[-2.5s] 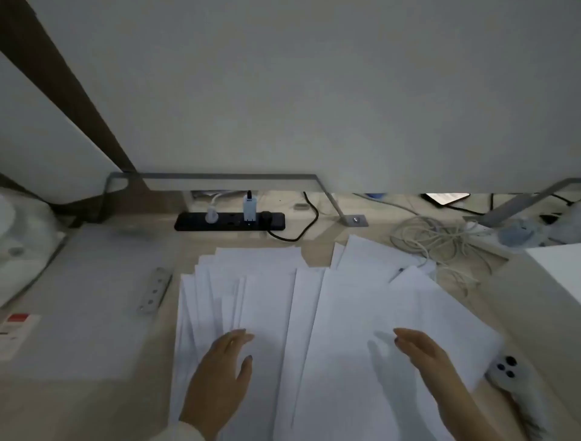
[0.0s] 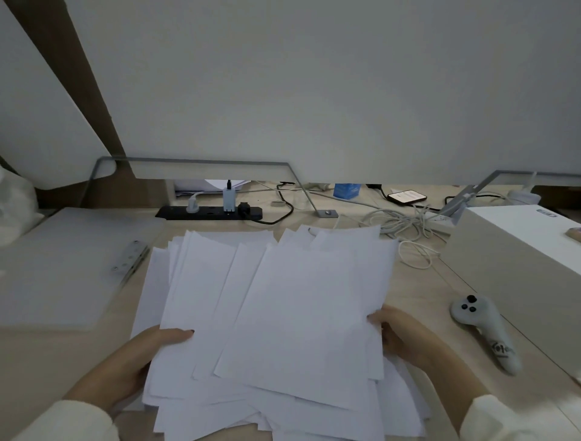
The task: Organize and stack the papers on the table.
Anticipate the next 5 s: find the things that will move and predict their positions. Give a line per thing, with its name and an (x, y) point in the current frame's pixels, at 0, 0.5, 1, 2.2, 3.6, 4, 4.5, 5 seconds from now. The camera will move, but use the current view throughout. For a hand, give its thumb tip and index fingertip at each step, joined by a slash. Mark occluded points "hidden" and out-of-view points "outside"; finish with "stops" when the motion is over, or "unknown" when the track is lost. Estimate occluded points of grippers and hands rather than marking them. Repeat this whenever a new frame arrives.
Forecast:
stack of white paper: (277, 323) (266, 331) (255, 339) (374, 219) (253, 256) (260, 260) (265, 255) (262, 272)

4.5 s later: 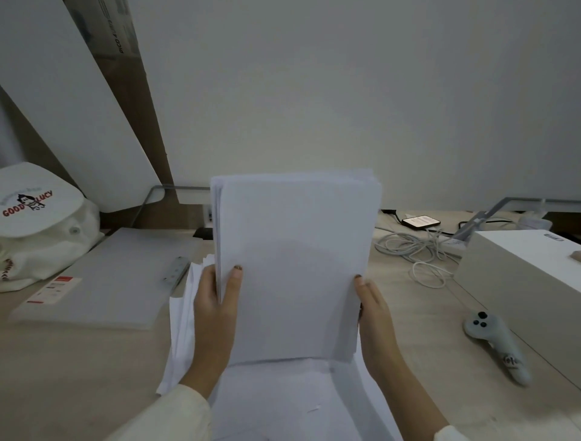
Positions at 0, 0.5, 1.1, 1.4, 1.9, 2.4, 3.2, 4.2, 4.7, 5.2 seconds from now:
stack of white paper: (295, 268) (292, 282) (293, 283) (334, 309) (453, 385) (468, 385) (451, 362) stops
stack of white paper: hidden hidden hidden (224, 341) (224, 341) (224, 341) (224, 341) (238, 361) (241, 363) (245, 354)
left hand: (238, 269)/(238, 261) (248, 287)/(239, 273) (245, 298)/(239, 280) (291, 292)/(282, 276) (408, 369)/(402, 340) (428, 379)/(416, 343) (243, 331)/(233, 307) (181, 343)/(179, 332) (177, 347)/(173, 321) (177, 340)/(178, 334)
right hand: (356, 277)/(341, 286) (346, 289)/(332, 282) (350, 304)/(331, 300) (394, 307)/(383, 319) (503, 391)/(495, 366) (521, 392)/(517, 363) (333, 342)/(342, 324) (320, 337)/(327, 322) (332, 325)/(341, 311) (311, 323)/(304, 316)

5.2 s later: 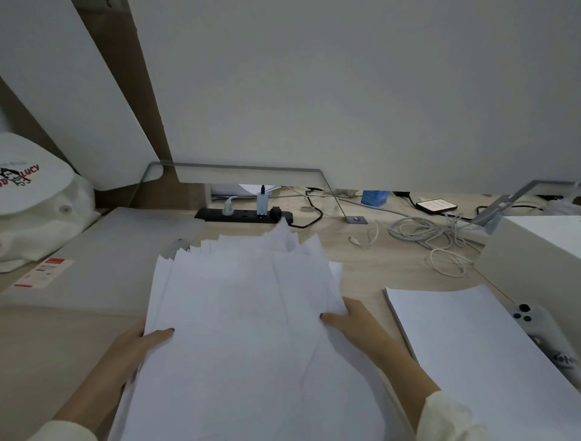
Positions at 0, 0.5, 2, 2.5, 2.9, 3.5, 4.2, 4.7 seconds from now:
stack of white paper: (250, 341) (253, 343) (269, 350) (264, 351) (278, 351) (281, 264) (271, 251) (269, 255)
left hand: (177, 331)/(178, 323) (204, 328)/(199, 315) (197, 321)/(198, 315) (210, 316)/(205, 315) (237, 335)/(237, 318) (235, 282)/(231, 253) (207, 220)/(196, 210) (203, 240)/(201, 227)
right hand: (323, 314)/(315, 305) (306, 326)/(301, 312) (362, 287)/(353, 297) (325, 281)/(329, 291) (321, 320)/(325, 295) (349, 265)/(343, 240) (341, 221)/(331, 205) (363, 217)/(336, 215)

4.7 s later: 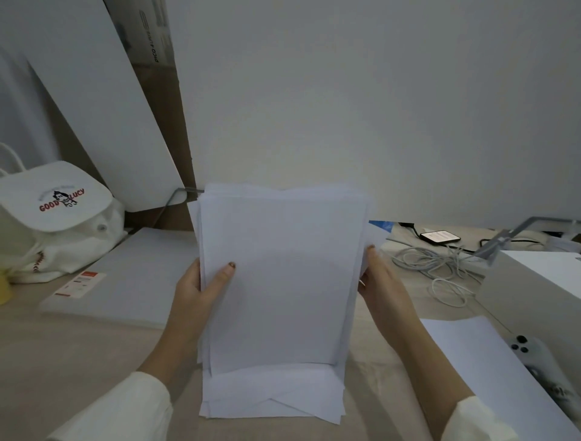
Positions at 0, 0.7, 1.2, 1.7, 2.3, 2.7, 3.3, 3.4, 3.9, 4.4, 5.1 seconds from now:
stack of white paper: (280, 277) (288, 275) (296, 283) (294, 281) (350, 310) (463, 387) (468, 409) (465, 411) (457, 405) (457, 402) (481, 387)
left hand: (229, 261)/(227, 250) (243, 261)/(238, 245) (244, 281)/(237, 270) (252, 293)/(249, 276) (300, 293)/(306, 289) (413, 348)/(422, 362) (420, 372)/(426, 379) (420, 373)/(424, 382) outside/(469, 408) outside/(465, 418) (288, 331)/(272, 309)
right hand: (365, 247)/(342, 244) (345, 254)/(330, 249) (364, 275)/(348, 274) (357, 289)/(343, 280) (424, 301)/(414, 305) (539, 371)/(528, 378) (551, 400)/(533, 385) (550, 402)/(532, 384) (540, 410)/(537, 399) (533, 410)/(533, 411) (378, 343)/(377, 330)

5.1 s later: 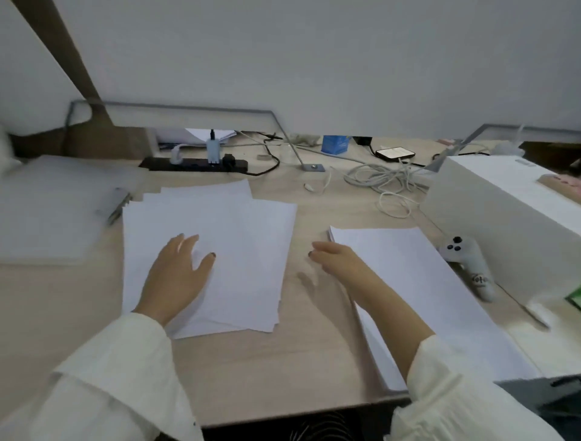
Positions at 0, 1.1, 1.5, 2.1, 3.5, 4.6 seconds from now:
stack of white paper: (213, 259) (192, 269) (198, 272) (168, 136) (190, 193) (419, 294)
left hand: (213, 251)/(197, 231) (144, 244)/(149, 248) (162, 251)/(163, 242) (125, 161)/(119, 151) (122, 209)/(114, 191) (367, 278)/(368, 269)
right hand: (309, 253)/(313, 242) (245, 224)/(253, 234) (230, 244)/(237, 234) (244, 160)/(233, 145) (265, 206)/(251, 191) (467, 270)/(465, 275)

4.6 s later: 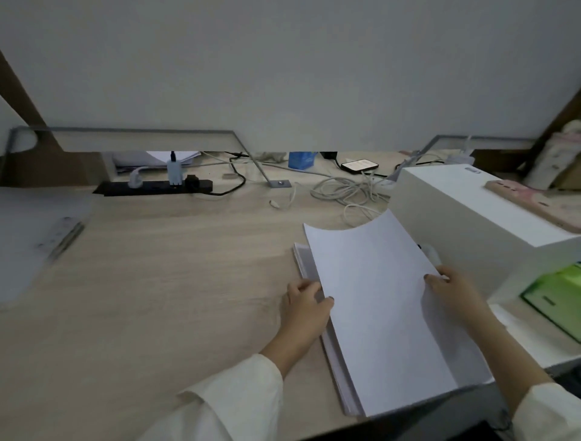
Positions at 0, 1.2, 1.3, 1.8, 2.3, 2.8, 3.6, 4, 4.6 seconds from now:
stack of white paper: (386, 309) (257, 241) (231, 223) (178, 235) (177, 239) (182, 243) (308, 306) (315, 306) (309, 304)
left hand: (333, 297)/(334, 287) (198, 231)/(190, 211) (160, 225)/(147, 202) (108, 223)/(96, 209) (84, 234)/(95, 215) (102, 238)/(111, 224) (251, 271)/(245, 287) (260, 271)/(251, 276) (204, 264)/(205, 260)
right hand: (430, 280)/(429, 285) (315, 233)/(300, 231) (289, 219)/(275, 210) (247, 234)/(238, 228) (240, 244)/(232, 238) (241, 235)/(234, 240) (349, 270)/(359, 279) (354, 269)/(358, 276) (325, 255)/(331, 245)

